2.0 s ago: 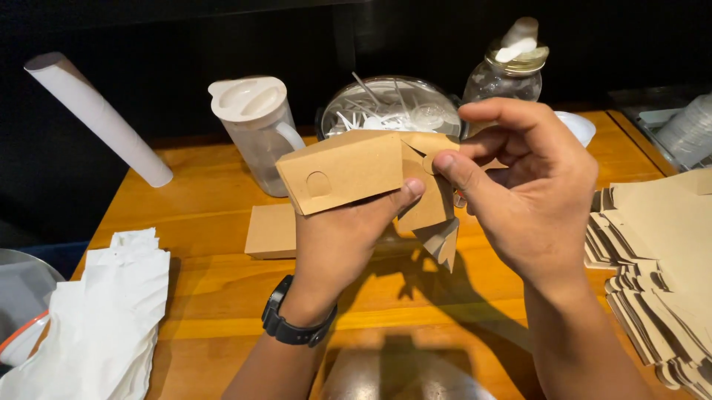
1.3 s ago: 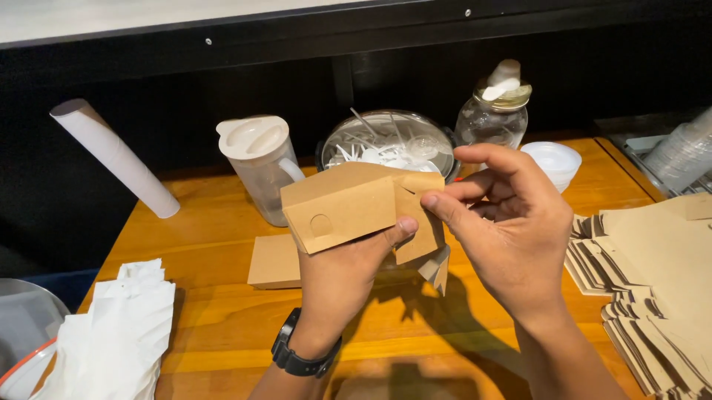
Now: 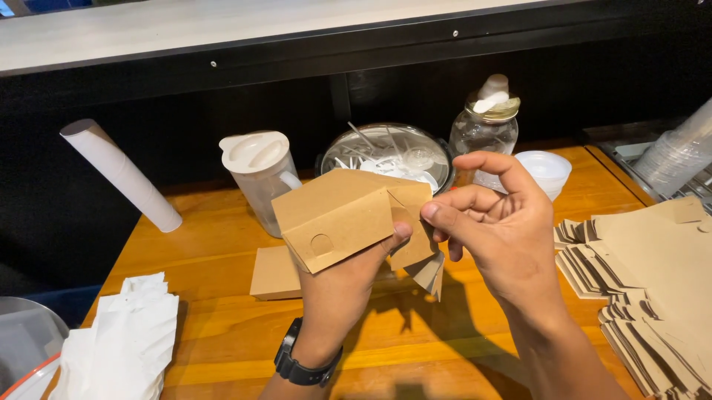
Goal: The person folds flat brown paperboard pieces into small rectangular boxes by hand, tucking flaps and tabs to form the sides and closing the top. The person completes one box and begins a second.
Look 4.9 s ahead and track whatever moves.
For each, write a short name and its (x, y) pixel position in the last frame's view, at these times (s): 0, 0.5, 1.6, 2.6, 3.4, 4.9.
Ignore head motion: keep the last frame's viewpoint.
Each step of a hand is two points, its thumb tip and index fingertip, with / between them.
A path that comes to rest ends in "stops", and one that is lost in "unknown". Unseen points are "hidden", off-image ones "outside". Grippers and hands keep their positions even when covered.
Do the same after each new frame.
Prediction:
brown paperboard box: (369, 219) (368, 221) (339, 219) (335, 224) (341, 221) (380, 214)
left hand: (404, 227)/(382, 213) (399, 222)/(385, 206) (383, 217)/(370, 204) (377, 215)/(370, 218) (366, 211)/(355, 199) (415, 249)/(381, 212)
right hand: (425, 208)/(454, 168) (440, 204)/(453, 180) (411, 224)/(440, 238) (410, 223)/(417, 226) (397, 252)/(420, 198) (421, 232)/(411, 197)

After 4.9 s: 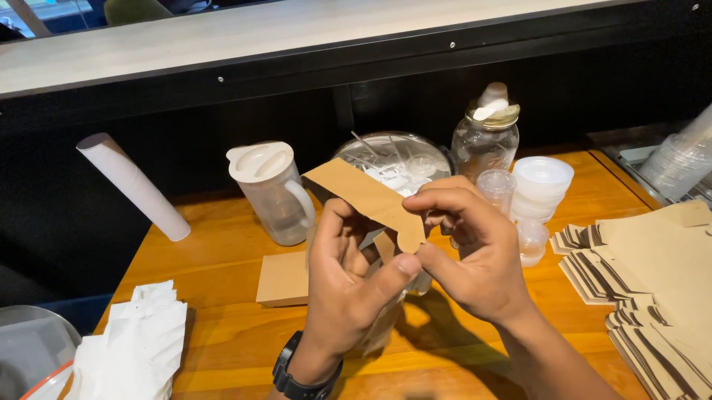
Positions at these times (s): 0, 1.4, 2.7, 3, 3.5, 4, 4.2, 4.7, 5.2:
brown paperboard box: (378, 222) (396, 247) (404, 255) (405, 251) (405, 251) (395, 261) (389, 256) (383, 242) (381, 231)
left hand: (411, 255)/(379, 219) (396, 230)/(404, 230) (403, 234)/(403, 212) (405, 234)/(410, 218) (408, 231)/(405, 258) (380, 225)/(373, 201) (371, 223)/(365, 210) (363, 219)/(346, 217) (372, 224)/(352, 212)
right hand: (419, 239)/(408, 205) (437, 240)/(452, 165) (429, 219)/(465, 157) (433, 220)/(464, 157) (428, 219)/(470, 172) (456, 235)/(443, 215) (419, 266)/(424, 254) (413, 230)/(427, 244) (405, 232)/(419, 239)

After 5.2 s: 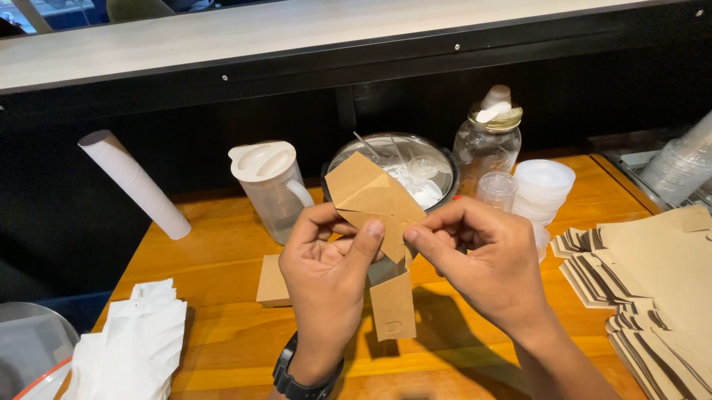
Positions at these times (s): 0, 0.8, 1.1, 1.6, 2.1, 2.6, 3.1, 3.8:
brown paperboard box: (385, 231) (385, 235) (385, 232) (392, 239) (418, 201) (428, 196) (421, 199) (420, 210)
left hand: (377, 224)/(356, 211) (377, 224)/(357, 214) (377, 225)/(359, 214) (386, 234)/(370, 209) (335, 247)/(304, 206) (368, 246)/(326, 146) (420, 265)/(368, 160) (422, 274)/(388, 172)
right hand: (410, 232)/(423, 240) (415, 228)/(423, 237) (413, 229)/(423, 240) (444, 213)/(443, 185) (492, 184)/(460, 157) (486, 191)/(487, 130) (441, 215)/(474, 124) (463, 196)/(445, 136)

